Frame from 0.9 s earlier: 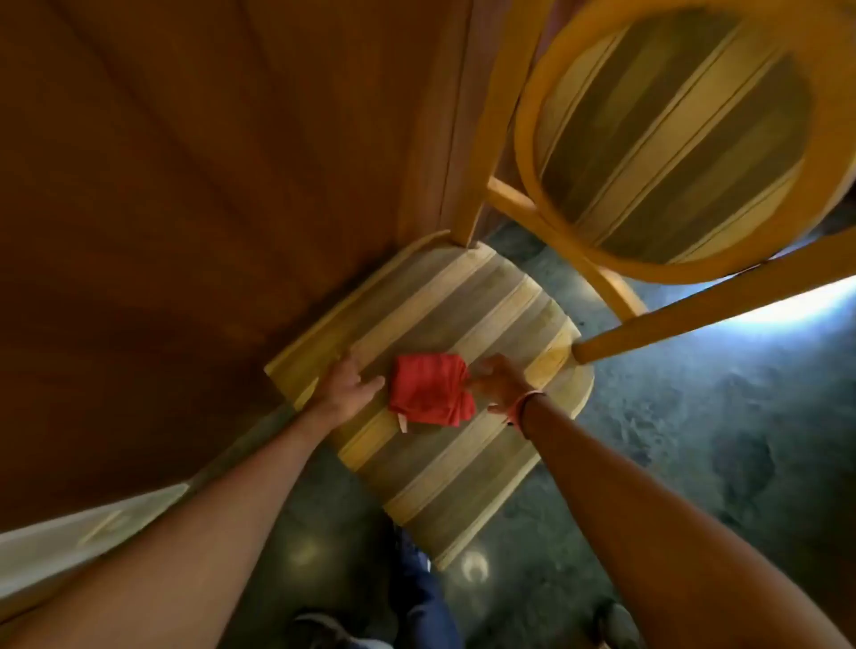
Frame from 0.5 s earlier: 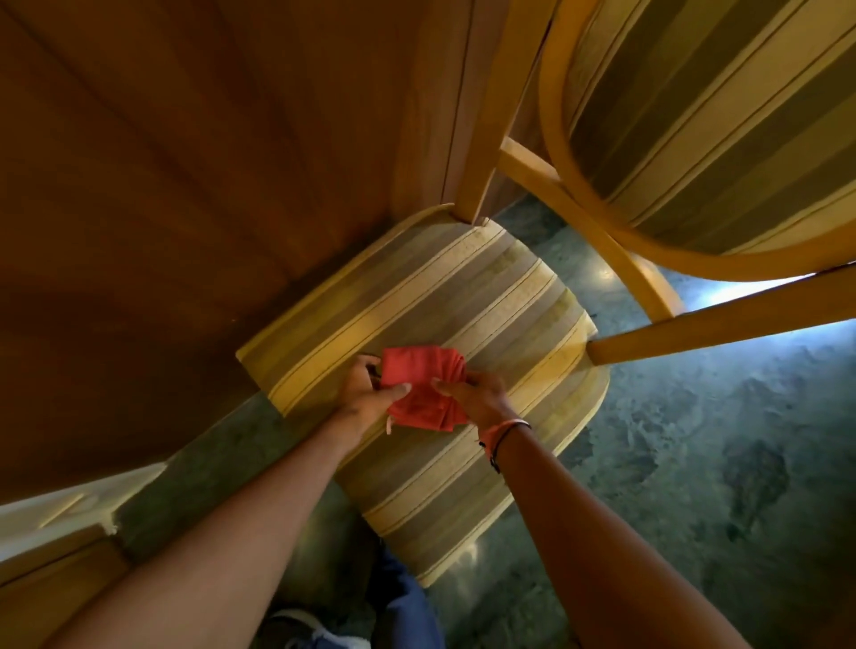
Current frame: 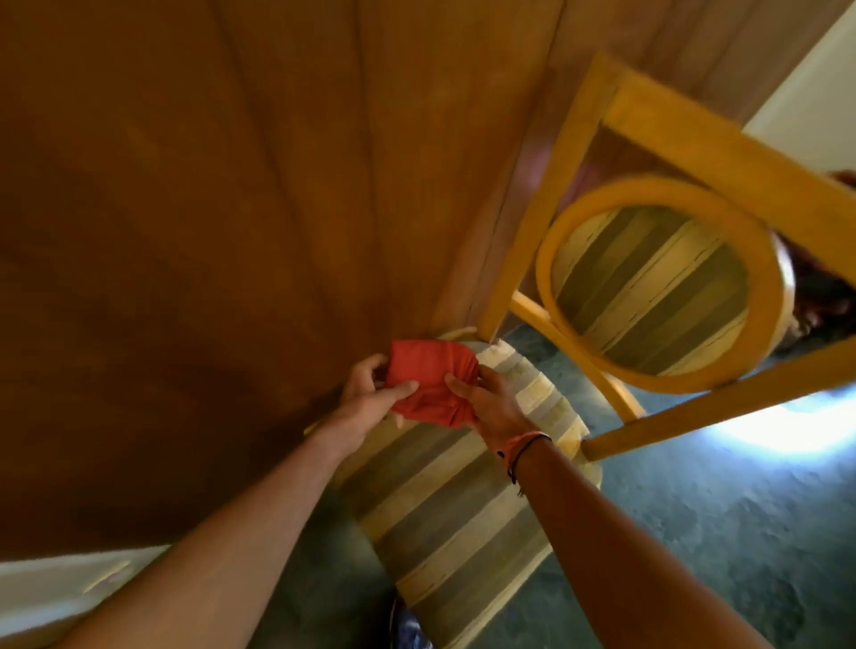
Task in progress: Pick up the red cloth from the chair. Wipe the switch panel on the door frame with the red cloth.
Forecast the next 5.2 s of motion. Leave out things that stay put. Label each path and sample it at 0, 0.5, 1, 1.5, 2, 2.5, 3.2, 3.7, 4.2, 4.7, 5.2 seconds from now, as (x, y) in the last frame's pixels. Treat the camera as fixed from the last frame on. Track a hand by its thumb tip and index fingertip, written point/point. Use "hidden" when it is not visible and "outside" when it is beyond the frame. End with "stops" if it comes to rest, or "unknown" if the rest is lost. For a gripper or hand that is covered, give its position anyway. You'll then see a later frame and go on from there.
red folded cloth: (433, 383) outside hidden hidden hidden hidden hidden hidden hidden hidden hidden
left hand: (417, 385)/(398, 362) outside unknown
right hand: (445, 379)/(451, 369) outside/(21, 15) unknown

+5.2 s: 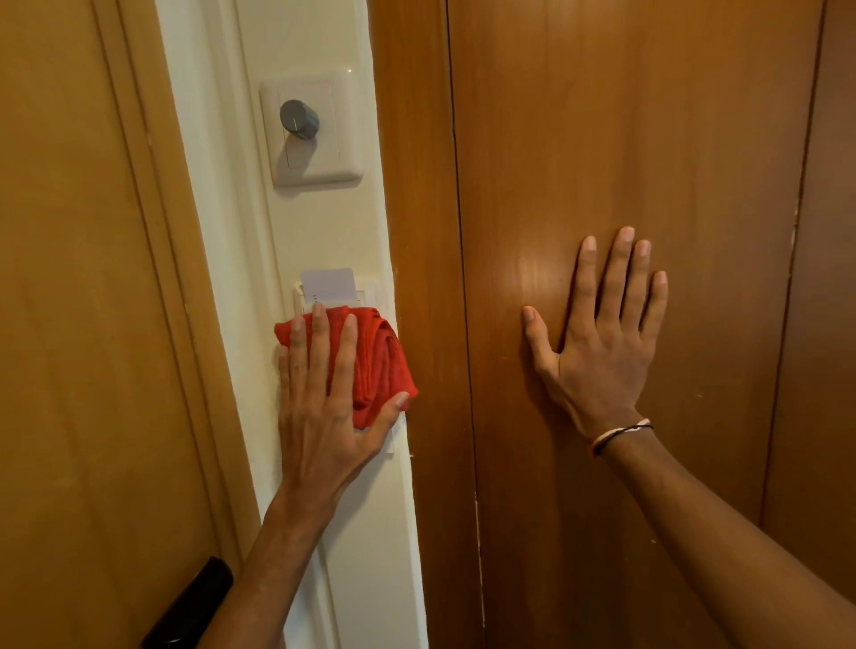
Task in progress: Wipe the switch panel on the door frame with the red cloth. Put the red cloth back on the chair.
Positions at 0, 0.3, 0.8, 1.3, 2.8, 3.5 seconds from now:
red folded cloth: (348, 364) (332, 353) (365, 373) (350, 365) (748, 471) outside
left hand: (404, 392)/(339, 319) (377, 380)/(311, 312) (427, 397)/(387, 329) (388, 377)/(351, 318) (726, 458)/(691, 397) outside
right hand: (534, 302)/(605, 240) (533, 301)/(604, 241) (534, 303)/(603, 241) (534, 305)/(602, 244) (775, 461)/(793, 452) outside

